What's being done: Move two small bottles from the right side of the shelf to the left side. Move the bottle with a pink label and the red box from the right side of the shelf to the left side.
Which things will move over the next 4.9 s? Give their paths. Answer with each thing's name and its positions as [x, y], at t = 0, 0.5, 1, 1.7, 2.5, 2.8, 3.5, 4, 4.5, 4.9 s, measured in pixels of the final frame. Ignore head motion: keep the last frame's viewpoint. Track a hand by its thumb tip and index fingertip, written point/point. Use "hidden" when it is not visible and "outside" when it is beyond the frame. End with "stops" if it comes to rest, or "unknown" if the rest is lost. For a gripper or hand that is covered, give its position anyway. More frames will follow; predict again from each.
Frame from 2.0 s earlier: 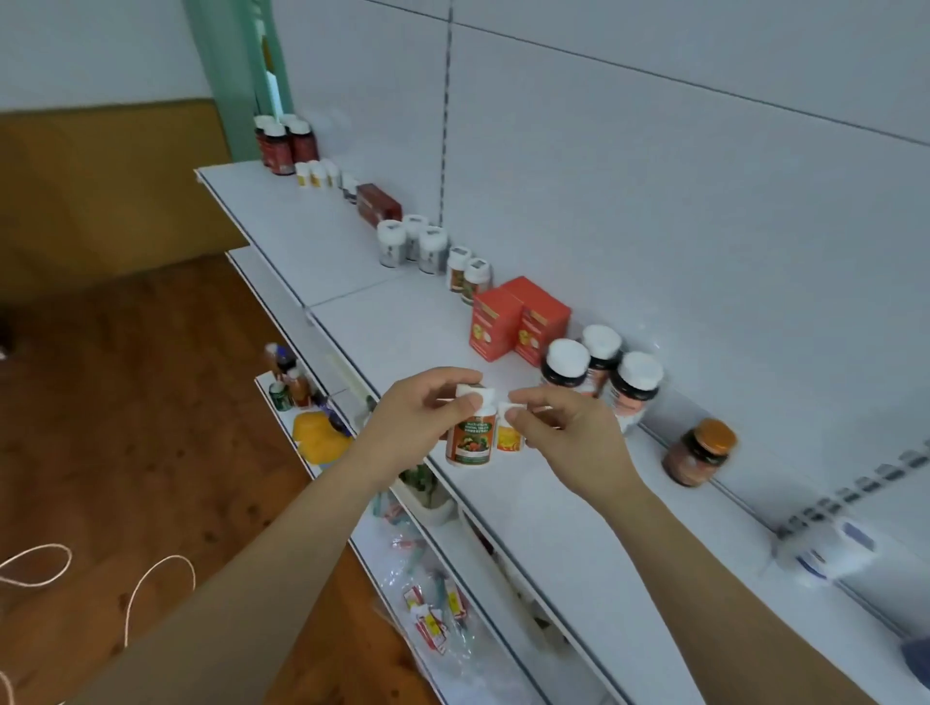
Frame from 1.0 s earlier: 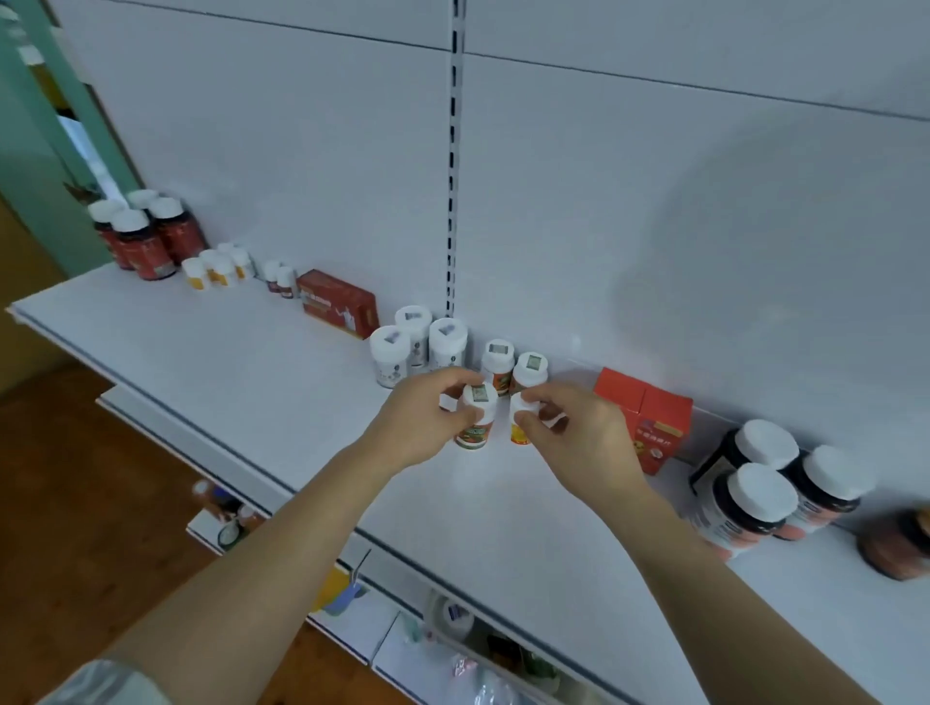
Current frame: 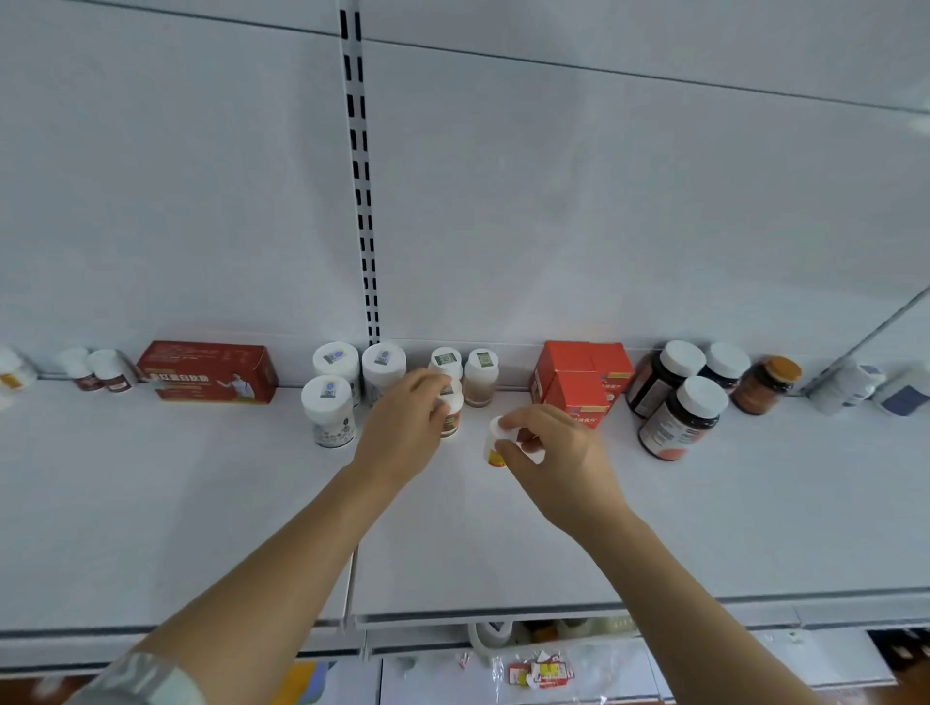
small white bottle with yellow label: [500, 443] [509, 439] [350, 446] outside outside outside stops
left hand: [439, 402]/[448, 383] [439, 415]/[442, 378] [288, 443]/[273, 407] outside outside outside outside [246, 523]/[262, 444] [751, 657]/[753, 562] outside
right hand: [503, 444]/[501, 428] [512, 441]/[509, 422] [353, 446]/[350, 426] outside outside outside outside/[51, 401] [283, 571]/[372, 514] outside/[919, 702] outside

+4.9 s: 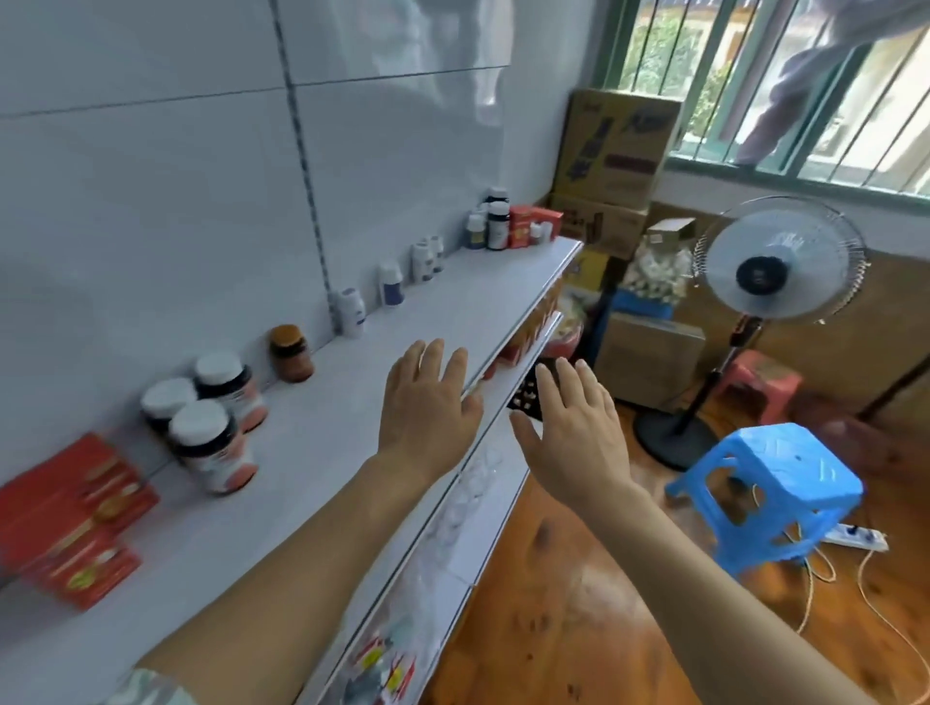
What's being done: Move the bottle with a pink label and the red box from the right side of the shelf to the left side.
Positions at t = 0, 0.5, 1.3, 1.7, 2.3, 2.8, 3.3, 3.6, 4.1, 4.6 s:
dark bottle with pink label and white cap: [498, 225] [498, 225] [498, 225] [500, 222] [506, 215] [508, 228] [502, 282] [463, 304] [397, 339] [333, 432]
red box with yellow cartoon: [520, 227] [520, 227] [520, 227] [518, 224] [522, 207] [513, 221] [501, 272] [458, 290] [389, 324] [349, 397]
left hand: [478, 383]/[458, 342] [567, 284]/[548, 263] [514, 213]/[498, 204] [509, 210]/[493, 213] [505, 192]/[492, 192] [502, 198]/[483, 200] [489, 252]/[468, 254] [447, 272]/[419, 277] [366, 316]/[349, 312] [303, 406]/[264, 405]
right hand: [518, 405]/[545, 360] [604, 290]/[614, 264] [541, 215]/[539, 200] [528, 216]/[524, 215] [525, 190]/[516, 186] [516, 195]/[502, 191] [505, 243]/[487, 238] [461, 260]/[442, 255] [386, 295]/[369, 287] [344, 367]/[318, 357]

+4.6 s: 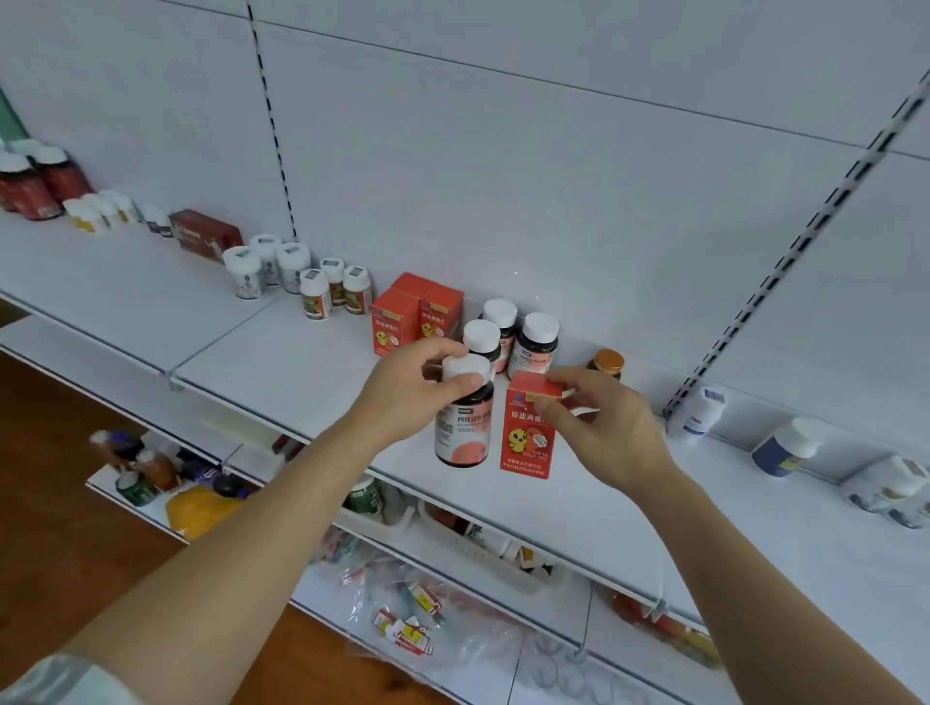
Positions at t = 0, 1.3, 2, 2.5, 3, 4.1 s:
dark bottle with pink label and white cap: [464, 413] [519, 375] stops
red box with yellow cartoon: [530, 426] [560, 398] [547, 394] [526, 381] [403, 328] [393, 317]
left hand: [477, 377]/[471, 350] [529, 365]/[532, 339] [525, 367]/[524, 346] [490, 323]/[489, 319] [391, 300]/[391, 292] [369, 296]/[375, 290]
right hand: [542, 399]/[547, 374] [570, 399]/[582, 377] [563, 404]/[576, 380] [540, 397]/[551, 364] [427, 337]/[438, 316] [434, 342]/[438, 323]

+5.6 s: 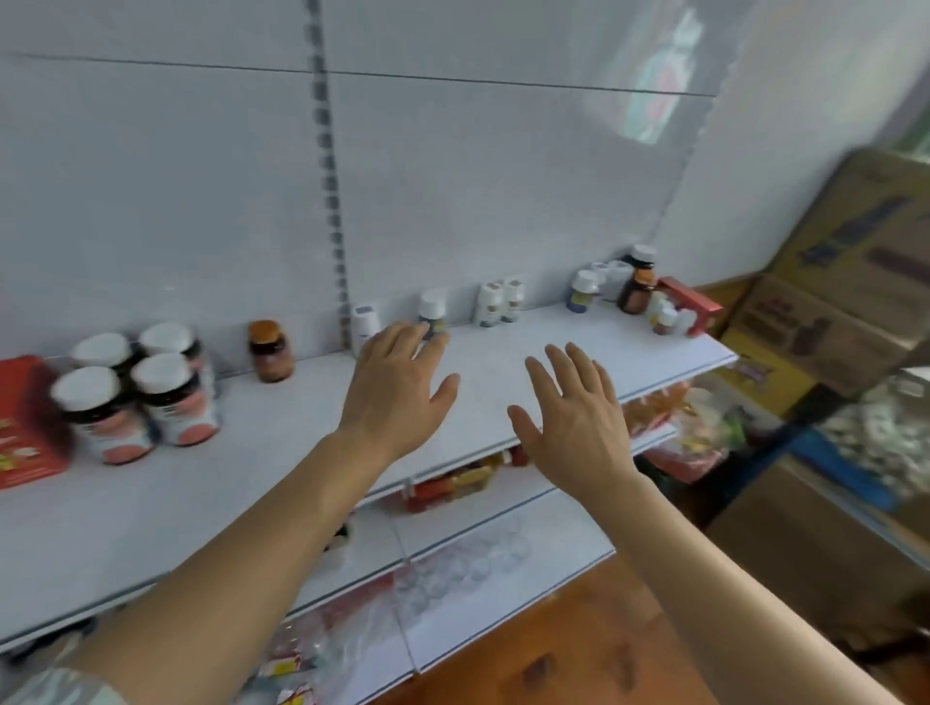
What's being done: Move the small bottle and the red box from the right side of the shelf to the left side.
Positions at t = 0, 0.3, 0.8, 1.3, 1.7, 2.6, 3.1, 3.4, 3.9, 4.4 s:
small brown bottle with white cap: [664, 320] [664, 320] [664, 320] [664, 320] [669, 320] [642, 303] [548, 388] [442, 434] [142, 560] outside
long red box with white figure: [690, 304] [690, 304] [690, 304] [690, 304] [690, 296] [685, 292] [589, 356] [482, 388] [208, 477] outside
left hand: [453, 374]/[439, 339] [610, 362]/[594, 332] [688, 315]/[678, 301] [679, 312]/[670, 304] [677, 316]/[670, 313] [646, 285]/[646, 280] [554, 371]/[552, 364] [439, 420]/[440, 407] [115, 545]/[112, 529] outside
right hand: [516, 404]/[537, 363] [661, 390]/[678, 355] [730, 341]/[740, 316] [716, 311]/[713, 295] [706, 309]/[707, 303] [715, 269]/[704, 262] [628, 353]/[613, 330] [520, 376]/[496, 356] [262, 452]/[220, 432] outside

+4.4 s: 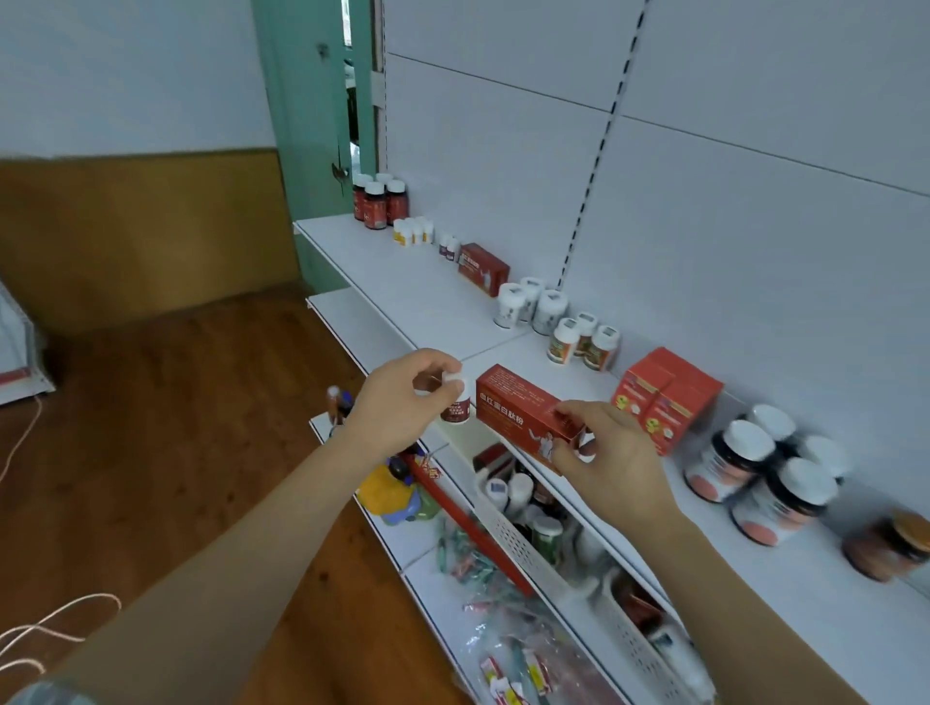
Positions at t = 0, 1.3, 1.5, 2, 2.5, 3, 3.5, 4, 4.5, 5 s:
small brown bottle with white cap: [455, 401] [405, 237] [413, 238] [425, 235] [428, 237] stops
long red box with white figure: [527, 417] [459, 268] [463, 273] [470, 272] [464, 266] stops
left hand: [457, 381]/[462, 371] [407, 231]/[411, 225] [415, 232]/[419, 226] [428, 231]/[432, 225] [427, 234]/[437, 230] [428, 237]/[438, 241] [430, 239]/[434, 243] [432, 240]/[439, 239] [436, 227]/[446, 225] [454, 258]/[480, 248]
right hand: [558, 444]/[559, 408] [466, 274]/[473, 262] [469, 285]/[477, 274] [476, 282]/[483, 268] [454, 266]/[469, 255] [430, 267]/[443, 258] [436, 264]/[449, 256] [441, 263]/[456, 255] [438, 258]/[463, 251] [447, 291]/[487, 293]

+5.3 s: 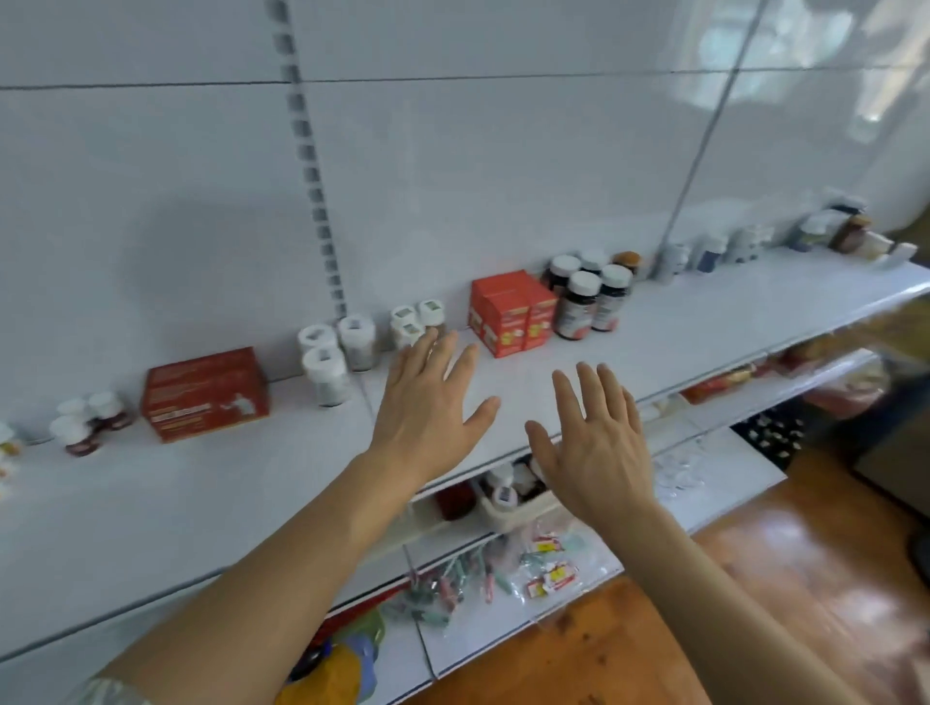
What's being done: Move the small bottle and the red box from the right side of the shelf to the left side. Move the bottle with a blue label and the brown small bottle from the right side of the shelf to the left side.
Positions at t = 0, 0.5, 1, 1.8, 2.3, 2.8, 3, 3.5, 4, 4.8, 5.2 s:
white bottle with blue label: [808, 233] [808, 233] [808, 233] [808, 233] [808, 233] [809, 232] [813, 238] [866, 240] [881, 254] [834, 260] [802, 266]
small brown bottle with white cap: [899, 254] [899, 254] [899, 254] [899, 254] [899, 254] [899, 254] [900, 255] [905, 232] [909, 241] [852, 244] [817, 249]
left hand: [493, 394]/[469, 341] [768, 362]/[754, 314] [898, 304]/[884, 275] outside/[914, 239] [875, 231]/[848, 226] [821, 238]/[810, 226] [817, 234]/[812, 226] [870, 220]/[865, 217] [886, 224]/[873, 229] [835, 228]/[821, 235] [802, 237]/[790, 241]
right hand: [534, 421]/[564, 376] [798, 392]/[838, 358] outside outside [914, 238]/[912, 223] [905, 252]/[895, 244] [904, 256]/[895, 248] [907, 221]/[896, 220] [902, 229]/[905, 228] [846, 231]/[844, 233] [808, 239]/[810, 238]

